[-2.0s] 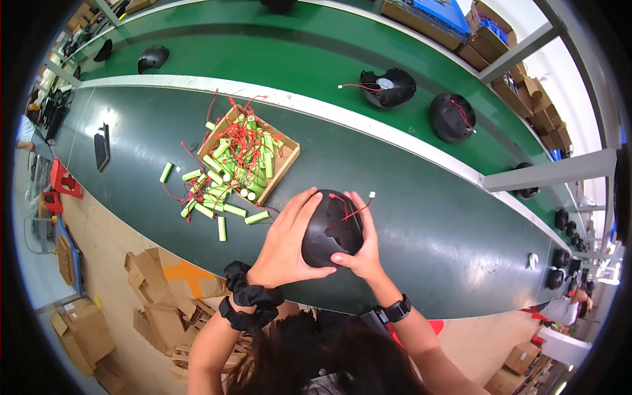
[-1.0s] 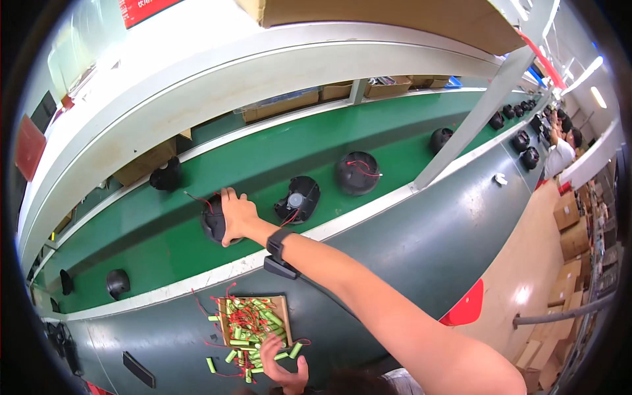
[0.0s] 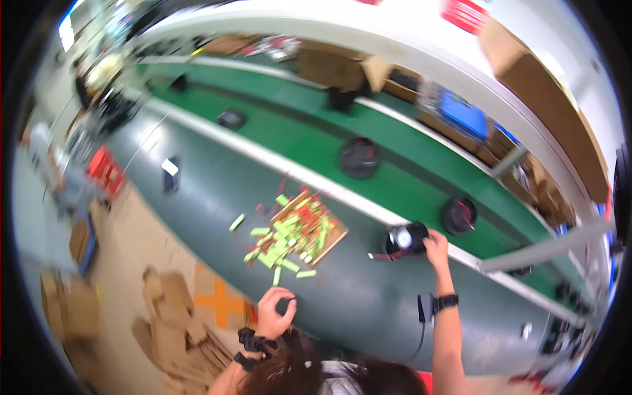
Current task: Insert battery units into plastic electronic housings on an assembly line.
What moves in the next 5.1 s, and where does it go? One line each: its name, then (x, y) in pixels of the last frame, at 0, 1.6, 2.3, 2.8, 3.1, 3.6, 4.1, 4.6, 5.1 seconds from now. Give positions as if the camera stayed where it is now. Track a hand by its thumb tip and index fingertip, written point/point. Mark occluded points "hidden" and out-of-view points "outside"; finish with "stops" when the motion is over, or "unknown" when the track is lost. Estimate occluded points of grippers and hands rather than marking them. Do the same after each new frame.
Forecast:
black housing with speaker: (406, 240) (239, 278) (203, 261) (212, 267) (214, 278) (230, 293) (206, 253) (209, 266) (203, 263)
green battery with red lead: (306, 274) (306, 274) (306, 274) (306, 274) (306, 274) (306, 274) (313, 276) (257, 270) (213, 268)
left hand: (294, 302)/(292, 298) (222, 307)/(235, 249) (197, 260)/(222, 249) (216, 243)/(233, 248) (214, 271)/(242, 260) (218, 284)/(247, 272) (190, 243)/(217, 242) (191, 264)/(222, 245) (192, 281)/(213, 231)
right hand: (424, 240)/(425, 234) (266, 287)/(267, 281) (201, 278)/(194, 250) (218, 290)/(216, 283) (213, 284)/(215, 277) (232, 247)/(234, 227) (317, 284)/(316, 275) (253, 274)/(256, 266) (211, 268)/(214, 271)

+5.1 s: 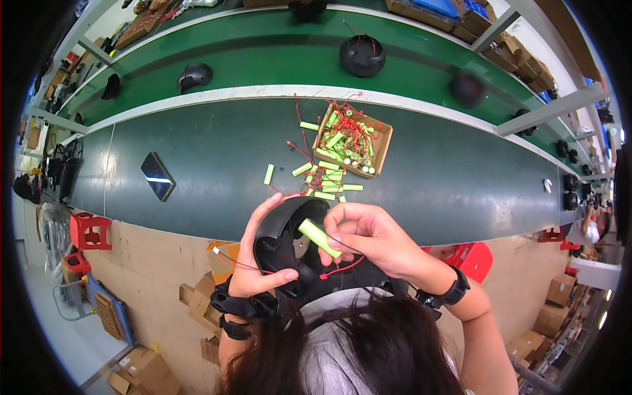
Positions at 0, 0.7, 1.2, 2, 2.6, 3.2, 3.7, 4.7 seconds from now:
black housing with speaker: (292, 242) (308, 237) (319, 243) (313, 290) (289, 250) (298, 269) (317, 302) (258, 294)
green battery with red lead: (320, 238) (324, 223) (331, 228) (330, 286) (300, 231) (314, 240) (347, 284) (272, 268)
left hand: (301, 273)/(278, 197) (322, 265)/(297, 195) (337, 272)/(300, 200) (316, 323)/(306, 246) (304, 275)/(277, 211) (305, 281)/(293, 226) (315, 313)/(328, 277) (248, 273)/(255, 242)
right hand: (327, 238)/(330, 239) (357, 226)/(327, 212) (332, 233)/(335, 224) (331, 285)/(308, 253) (320, 232)/(314, 202) (342, 257)/(345, 254) (304, 288)/(299, 285) (257, 289)/(228, 262)

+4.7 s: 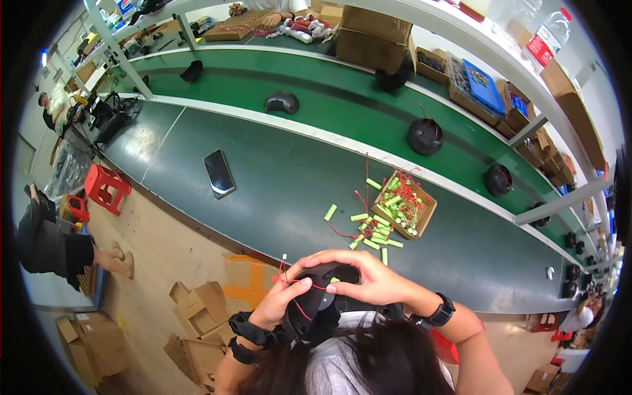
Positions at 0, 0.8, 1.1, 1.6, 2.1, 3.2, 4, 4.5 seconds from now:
black housing with speaker: (318, 299) (250, 220) (237, 233) (279, 208) (357, 250) (480, 248) (362, 122) (363, 125)
green battery with red lead: (334, 281) (245, 207) (230, 222) hidden hidden hidden hidden hidden
curved black plastic cover: (281, 103) (280, 100) (282, 111) (287, 181) (366, 216) (496, 226) (372, 111) (366, 113)
left hand: (311, 281)/(320, 258) (230, 216)/(234, 208) (219, 229)/(220, 223) (253, 194)/(240, 173) (340, 232)/(329, 198) (488, 253)/(477, 201) (364, 131)/(348, 107) (365, 134)/(345, 108)
right hand: (330, 290)/(310, 263) (282, 109)/(290, 89) (285, 116)/(289, 97) (300, 200)/(299, 171) (379, 254)/(391, 206) (523, 265)/(499, 219) (384, 121)/(382, 116) (380, 127)/(381, 123)

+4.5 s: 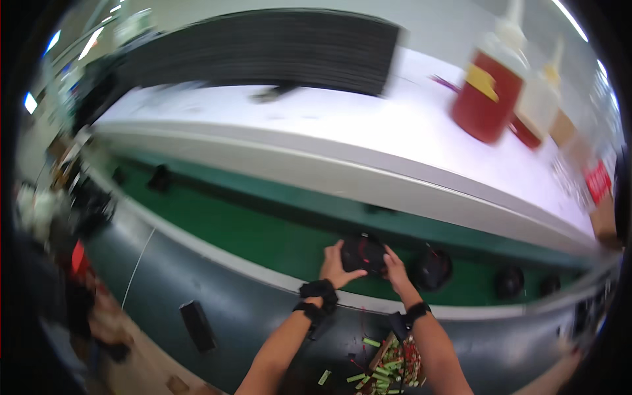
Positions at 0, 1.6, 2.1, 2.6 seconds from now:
right hand: (383, 256)/(384, 246) outside outside outside/(401, 382)

